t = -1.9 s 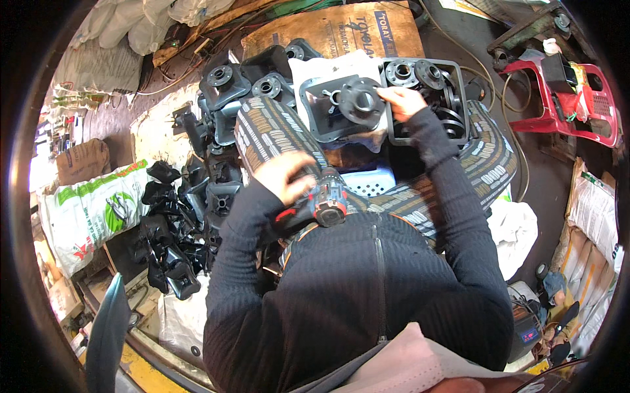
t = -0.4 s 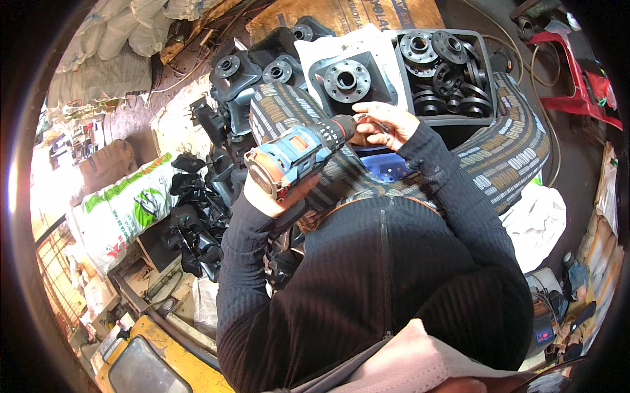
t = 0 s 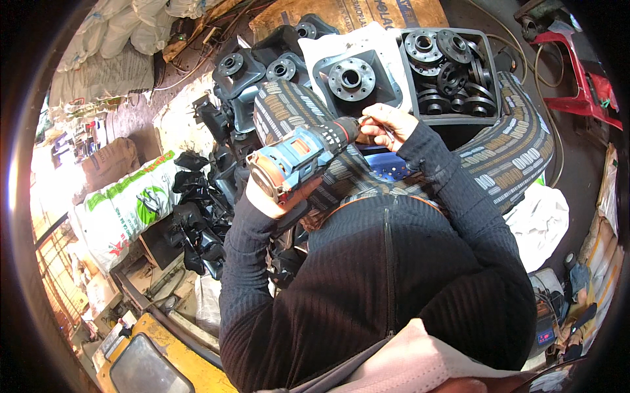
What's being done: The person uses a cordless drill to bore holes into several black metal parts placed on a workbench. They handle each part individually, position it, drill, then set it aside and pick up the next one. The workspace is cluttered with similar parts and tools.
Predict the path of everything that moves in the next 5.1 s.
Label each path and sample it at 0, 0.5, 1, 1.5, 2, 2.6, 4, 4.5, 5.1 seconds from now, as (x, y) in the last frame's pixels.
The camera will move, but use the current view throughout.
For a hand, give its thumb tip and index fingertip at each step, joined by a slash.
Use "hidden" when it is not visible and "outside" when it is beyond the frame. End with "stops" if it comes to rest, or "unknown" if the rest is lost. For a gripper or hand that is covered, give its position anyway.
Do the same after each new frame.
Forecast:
blue and red cordless drill: (300, 157) (309, 162) (276, 120) (284, 96) (284, 82) (293, 78) (338, 138) (315, 126) (320, 140)
handful of small screws: (387, 131) (377, 128) hidden hidden hidden hidden (399, 107) (395, 117) (386, 126)
left hand: (312, 179)/(316, 153) (302, 163)/(311, 137) (295, 141)/(288, 120) (297, 123)/(284, 94) (283, 108)/(289, 73) (296, 106)/(294, 80) (351, 170)/(352, 137) (340, 160)/(334, 131) (337, 164)/(339, 137)
right hand: (374, 110)/(365, 115) (367, 105)/(361, 113) (381, 85)/(379, 91) (360, 79)/(365, 86) (354, 70)/(360, 79) (357, 73)/(364, 80) (404, 83)/(382, 73) (386, 94)/(368, 90) (379, 98)/(368, 99)

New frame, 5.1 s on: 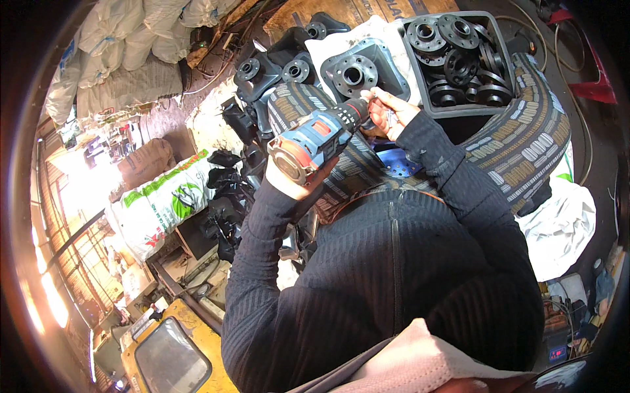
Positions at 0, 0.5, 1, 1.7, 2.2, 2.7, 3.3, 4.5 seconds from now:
blue and red cordless drill: (315, 140) (315, 118) (318, 105) (330, 95) (331, 108) (331, 107) (320, 111) (327, 159)
handful of small screws: (391, 120) hidden hidden hidden hidden hidden (399, 96) (387, 117)
left hand: (334, 162)/(333, 136) (325, 141)/(326, 121) (325, 130)/(326, 107) (319, 117)/(322, 101) (325, 124)/(329, 93) (327, 124)/(331, 95) (331, 137)/(325, 112) (331, 177)/(332, 155)
right hand: (381, 93)/(370, 94) (387, 87)/(382, 90) (372, 78)/(373, 82) (368, 81)/(369, 86) (367, 83)/(370, 90) (367, 83)/(370, 91) (393, 72)/(383, 73) (374, 100)/(364, 88)

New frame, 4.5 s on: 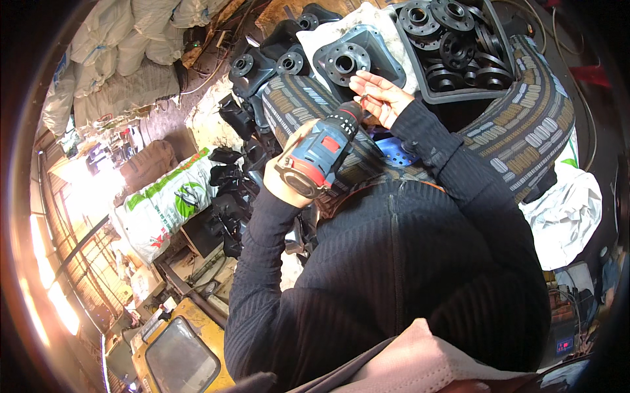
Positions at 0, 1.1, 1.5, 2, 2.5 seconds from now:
blue and red cordless drill: (322, 150) (294, 109) (305, 114) (308, 122) hidden
handful of small screws: (384, 104) hidden hidden (401, 81) (390, 85)
left hand: (327, 168)/(326, 146) (292, 132)/(295, 110) (305, 116)/(312, 100) (322, 142)/(321, 122) unknown
right hand: (369, 88)/(359, 76) (367, 67)/(369, 73) (367, 70)/(371, 78) (404, 57)/(384, 53) (397, 62)/(373, 55)

